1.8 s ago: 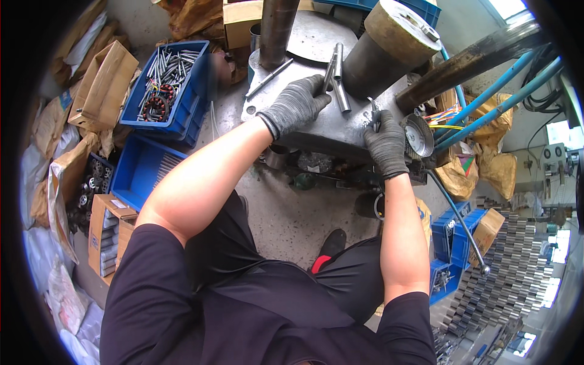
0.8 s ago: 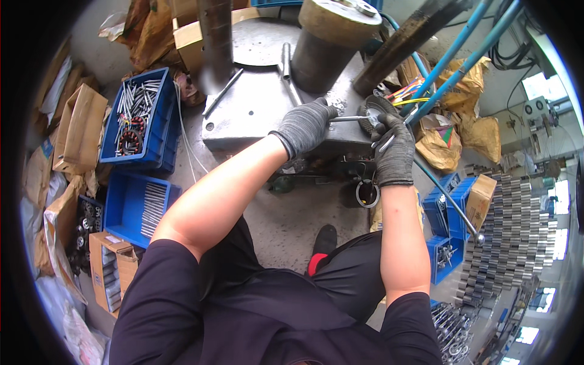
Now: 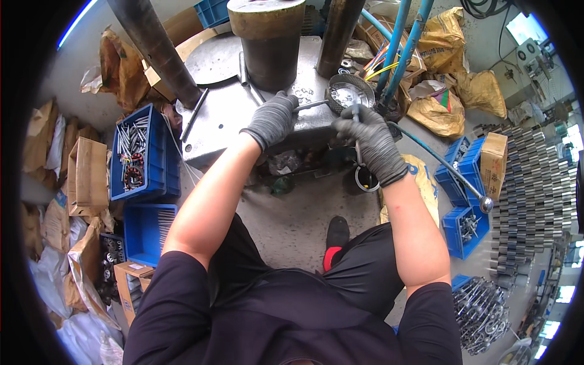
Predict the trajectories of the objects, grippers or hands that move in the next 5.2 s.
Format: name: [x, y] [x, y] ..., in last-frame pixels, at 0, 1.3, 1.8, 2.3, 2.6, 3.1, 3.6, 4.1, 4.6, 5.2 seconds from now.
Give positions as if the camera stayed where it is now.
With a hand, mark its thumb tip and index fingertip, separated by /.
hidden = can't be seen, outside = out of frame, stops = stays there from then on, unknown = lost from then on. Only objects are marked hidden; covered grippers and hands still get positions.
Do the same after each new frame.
steel shaft: [303, 108] [254, 104] [246, 114] [249, 114] [249, 112] [252, 103] [270, 112] [282, 118] [279, 126] [277, 118]
metal circlip pliers: [357, 132] [339, 123] [293, 128] [294, 129] [295, 128] [314, 124] [320, 119] [317, 132] [298, 145] [294, 147]
left hand: [292, 113]/[293, 107] [265, 107]/[267, 110] [259, 118]/[262, 122] [262, 117]/[264, 123] [263, 116]/[264, 122] [260, 113]/[266, 111] [261, 123]/[265, 110] [268, 143]/[277, 122] [258, 131]/[278, 119] [254, 128]/[286, 119]
right hand: [341, 123]/[341, 118] [330, 117]/[323, 112] [317, 141]/[295, 114] [319, 140]/[294, 115] [320, 140]/[295, 115] [320, 135]/[307, 111] [322, 136]/[321, 116] [321, 154]/[311, 133] [304, 166]/[290, 144] [294, 165]/[285, 142]

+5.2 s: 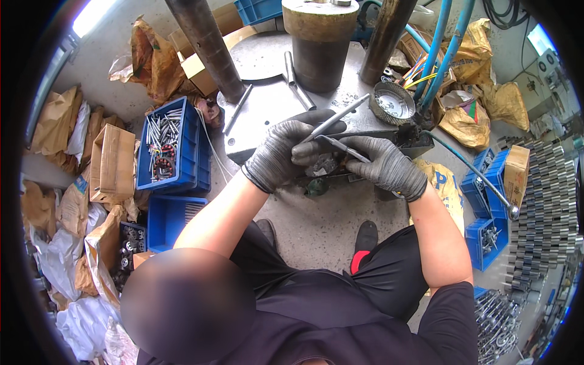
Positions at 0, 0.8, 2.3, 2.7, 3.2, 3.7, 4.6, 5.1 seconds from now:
steel shaft: [333, 120] [317, 107] [297, 99] [318, 114] [282, 103] [285, 103] [323, 111] [331, 129]
metal circlip pliers: [345, 149] [368, 126] [366, 112] [358, 118] [335, 125] [336, 133] [378, 123] [361, 142]
left hand: [312, 127]/[339, 121] [305, 116]/[323, 101] [313, 122]/[314, 113] [335, 134]/[332, 130] [300, 113]/[304, 114] [303, 112]/[300, 117] [310, 124]/[314, 108] [318, 134]/[326, 125]
right hand: [345, 166]/[336, 144] [367, 141]/[367, 123] [342, 130]/[345, 113] [336, 137]/[340, 118] [351, 152]/[346, 111] [355, 149]/[339, 117] [371, 132]/[371, 114] [368, 160]/[355, 137]

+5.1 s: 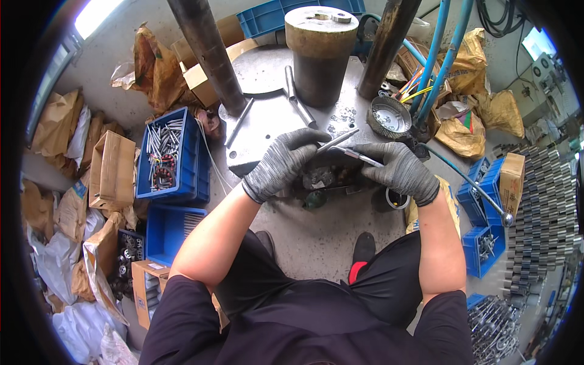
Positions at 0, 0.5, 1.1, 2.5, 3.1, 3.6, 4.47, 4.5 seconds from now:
steel shaft: [331, 143] [327, 150] [312, 143] [245, 125] [215, 145] [171, 239] hidden hidden
steel shaft: [239, 122] [239, 122] [239, 122] [241, 123] [205, 146] [169, 241] hidden hidden
metal circlip pliers: [360, 156] [355, 162] [356, 152] [384, 114] [388, 119] stops
left hand: [319, 148]/[327, 139] [321, 149]/[328, 150] [312, 137]/[324, 138] [238, 134]/[236, 120] [224, 159]/[222, 152] [179, 240]/[178, 237] [202, 239]/[203, 234] [203, 240]/[205, 235]
right hand: [367, 173]/[354, 151] [363, 179]/[347, 156] [361, 176]/[347, 160] [381, 120]/[389, 109] [408, 111]/[409, 105] [403, 147]/[399, 136] [370, 231]/[368, 226] [368, 230]/[366, 224]

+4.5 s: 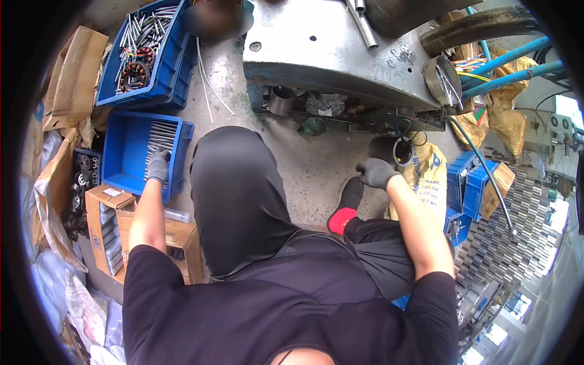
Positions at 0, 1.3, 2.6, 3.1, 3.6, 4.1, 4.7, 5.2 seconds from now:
left hand: [165, 157]/[167, 151] [343, 19]/[338, 10] [350, 25]/[352, 18] [346, 26]/[348, 18] [351, 29]/[354, 19] [344, 28]/[344, 21] [327, 24]/[323, 15] outside
right hand: [362, 176]/[359, 169] [320, 154]/[324, 149] [317, 150]/[321, 149] [319, 152]/[321, 149] [322, 154]/[317, 147] [387, 108]/[387, 97] [451, 104]/[454, 96] [405, 243]/[403, 240]

